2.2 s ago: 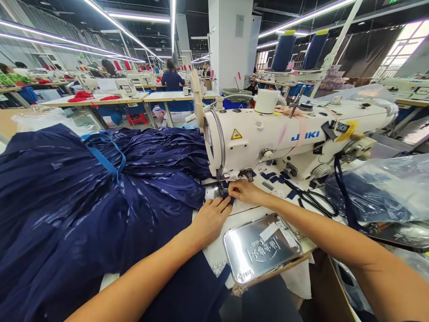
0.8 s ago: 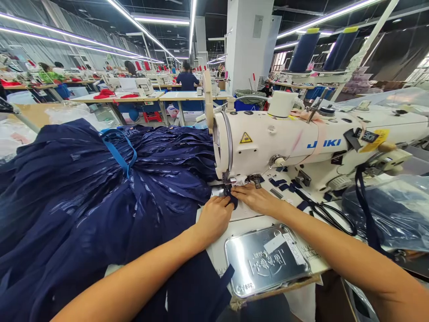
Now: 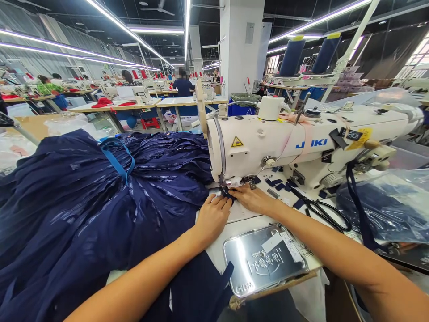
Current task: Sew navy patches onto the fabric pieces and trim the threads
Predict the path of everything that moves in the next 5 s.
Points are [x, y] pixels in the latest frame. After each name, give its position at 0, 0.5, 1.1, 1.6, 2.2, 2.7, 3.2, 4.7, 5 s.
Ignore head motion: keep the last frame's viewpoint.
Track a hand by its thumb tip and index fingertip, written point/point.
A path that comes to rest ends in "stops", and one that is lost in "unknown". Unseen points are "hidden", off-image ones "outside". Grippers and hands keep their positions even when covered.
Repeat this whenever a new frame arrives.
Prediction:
navy fabric piece: [204, 199] [204, 188] [205, 190] [204, 189] [204, 186] [204, 185] [205, 184] [209, 188] [210, 189]
left hand: [227, 209]/[231, 203] [221, 207]/[227, 202] [218, 213]/[229, 205] [212, 211]/[227, 204] [212, 207]/[226, 201] [211, 199]/[223, 195] [213, 196]/[218, 190] [216, 195]/[219, 189] [216, 198]/[219, 192]
right hand: [236, 196]/[228, 194] [231, 201]/[228, 202] [234, 204]/[228, 206] [233, 206]/[228, 205] [231, 205]/[226, 202] [232, 194]/[228, 193] [233, 190]/[231, 191] [232, 194]/[233, 193] [247, 195]/[235, 194]

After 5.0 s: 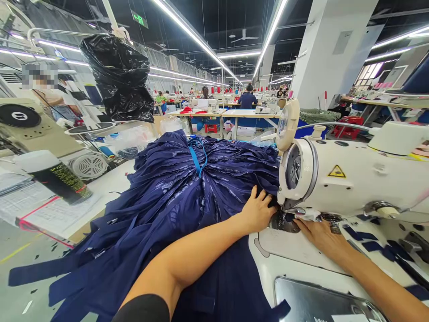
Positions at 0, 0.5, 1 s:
navy fabric piece: [264, 203] [265, 202] [256, 211]
left hand: [271, 215]/[275, 210] [271, 215]/[274, 210] [234, 211]/[233, 197]
right hand: [310, 228]/[291, 220] [309, 226]/[292, 219] [302, 220]/[293, 218]

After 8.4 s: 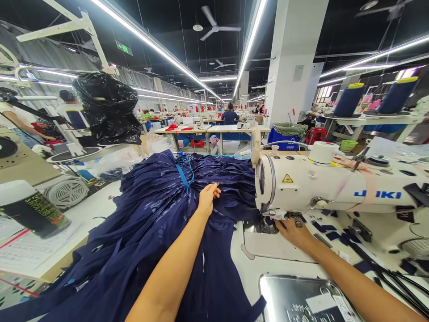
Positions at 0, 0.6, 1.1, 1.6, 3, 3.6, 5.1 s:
left hand: [219, 182]/[219, 185] [220, 183]/[219, 186] [218, 181]/[214, 189] [218, 182]/[214, 189] [219, 182]/[215, 190] [220, 182]/[216, 190] [210, 179]/[207, 189]

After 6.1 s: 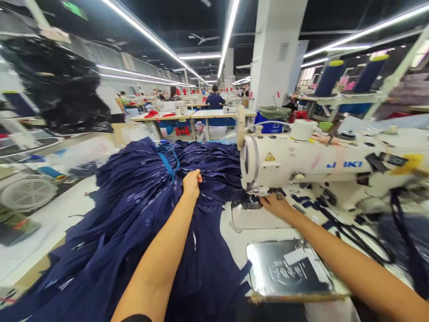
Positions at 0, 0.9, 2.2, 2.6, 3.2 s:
left hand: [201, 169]/[198, 175] [205, 171]/[202, 179] [195, 163]/[196, 155] [203, 180]/[204, 173] [203, 185]/[202, 175]

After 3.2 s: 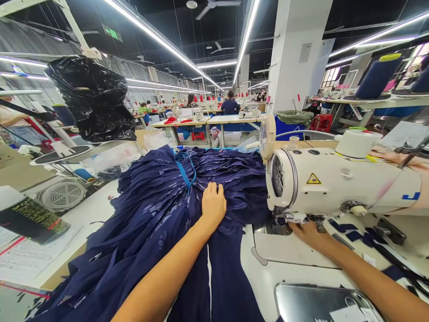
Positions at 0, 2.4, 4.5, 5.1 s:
navy fabric piece: hidden [222, 243] [242, 242] [245, 225]
small navy patch: hidden hidden [348, 237] [343, 222]
left hand: [221, 197]/[220, 185] [223, 224]/[228, 219] [285, 262]/[289, 265] [274, 252]/[288, 246]

